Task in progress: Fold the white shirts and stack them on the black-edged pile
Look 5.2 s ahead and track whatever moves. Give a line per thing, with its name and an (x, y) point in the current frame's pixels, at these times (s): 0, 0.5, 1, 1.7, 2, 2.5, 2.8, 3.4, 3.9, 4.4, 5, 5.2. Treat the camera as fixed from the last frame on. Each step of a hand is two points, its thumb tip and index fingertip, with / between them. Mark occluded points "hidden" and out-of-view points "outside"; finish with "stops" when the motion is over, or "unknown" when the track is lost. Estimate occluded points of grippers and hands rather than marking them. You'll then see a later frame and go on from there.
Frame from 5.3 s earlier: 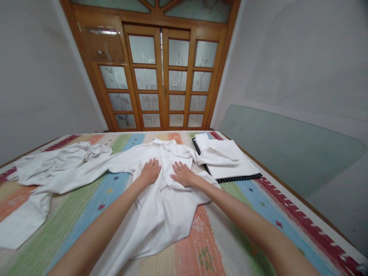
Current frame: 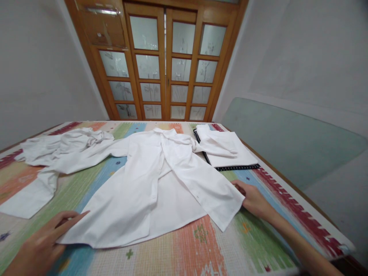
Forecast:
right hand: (233, 195)/(227, 189) (244, 200)/(226, 192) (245, 202)/(221, 191) (239, 204)/(222, 194) (238, 203)/(223, 194) (236, 203)/(222, 193) (235, 205)/(223, 193) (247, 199)/(235, 194) (245, 205)/(232, 196) (242, 215)/(231, 211) (238, 217)/(234, 213) (238, 216)/(233, 213)

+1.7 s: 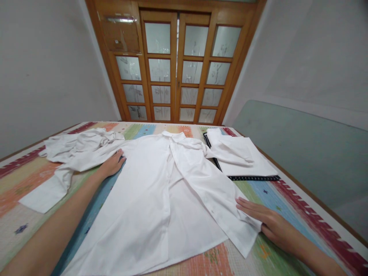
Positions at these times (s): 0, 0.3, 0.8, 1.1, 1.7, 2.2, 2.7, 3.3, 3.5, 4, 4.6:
left hand: (125, 158)/(124, 153) (123, 155)/(123, 152) (127, 151)/(120, 149) (125, 153)/(120, 150) (153, 152)/(153, 149) (154, 151)/(153, 150) (166, 152)/(166, 154) (165, 143)/(165, 145) (163, 143)/(163, 144) (173, 148)/(170, 155) (169, 145)/(172, 143)
right hand: (255, 219)/(235, 206) (253, 219)/(235, 206) (252, 219)/(235, 205) (249, 221)/(236, 205) (265, 216)/(250, 208) (262, 222)/(247, 211) (259, 234)/(245, 227) (254, 235)/(249, 230) (254, 235)/(248, 231) (249, 230)/(236, 225) (196, 258)/(204, 254)

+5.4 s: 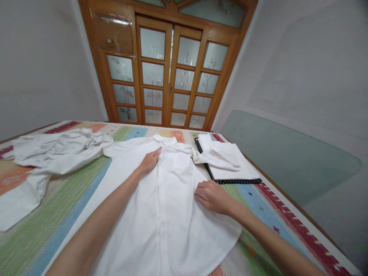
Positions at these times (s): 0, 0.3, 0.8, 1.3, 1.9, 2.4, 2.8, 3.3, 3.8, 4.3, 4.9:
left hand: (159, 152)/(162, 149) (157, 157)/(161, 153) (156, 163)/(158, 162) (159, 165)/(158, 165) (157, 167)/(156, 165) (158, 166)/(159, 162) (155, 165)/(160, 161) stops
right hand: (197, 195)/(196, 197) (168, 174)/(165, 175) (161, 158)/(161, 156) (163, 156)/(163, 152) (157, 156)/(159, 153) (156, 157)/(156, 151) (157, 156)/(156, 154) (159, 155)/(160, 149) (158, 156)/(156, 152) (159, 153)/(158, 153) (157, 154)/(159, 150)

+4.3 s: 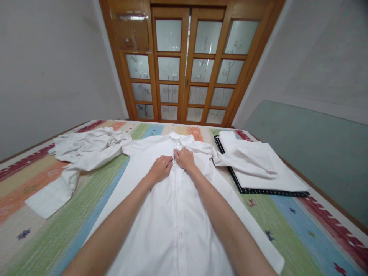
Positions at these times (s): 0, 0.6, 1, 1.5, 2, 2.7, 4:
left hand: (172, 164)/(175, 161) (171, 163)/(175, 162) (172, 164)/(170, 166) (172, 165)/(172, 164) (176, 168)/(179, 162) (182, 170)/(179, 165) (160, 162)/(161, 161)
right hand: (175, 153)/(174, 152) (173, 153)/(175, 149) (174, 151)/(177, 148) (177, 152)/(177, 150) (183, 153)/(182, 149) (188, 147)/(186, 146) (185, 161)/(182, 158)

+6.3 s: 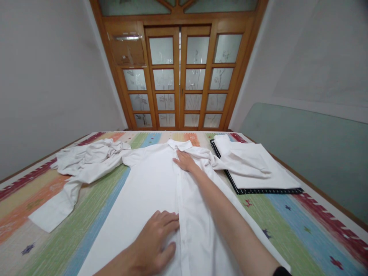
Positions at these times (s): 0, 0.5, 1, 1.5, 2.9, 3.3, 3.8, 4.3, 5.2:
left hand: (172, 247)/(183, 223) (170, 157)/(171, 153) (173, 151)/(174, 148) (171, 150)/(175, 148) (170, 151)/(170, 146) (167, 149)/(162, 143) (161, 145)/(160, 144) (159, 145)/(158, 144) unknown
right hand: (174, 159)/(176, 152) (177, 158)/(176, 152) (176, 158)/(175, 151) (177, 154)/(175, 150) (175, 151)/(173, 148) (176, 151)/(175, 148) (180, 150)/(180, 146) stops

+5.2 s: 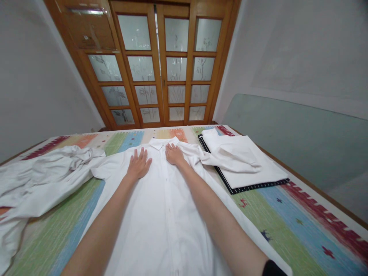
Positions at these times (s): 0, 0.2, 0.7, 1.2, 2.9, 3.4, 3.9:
white button-up shirt: (168, 191) (168, 192) (170, 196) (168, 198) (171, 198) (168, 203) (165, 203)
right hand: (166, 152)/(166, 146) (165, 155)/(166, 149) (194, 153)/(192, 148) (199, 149)/(196, 146) unknown

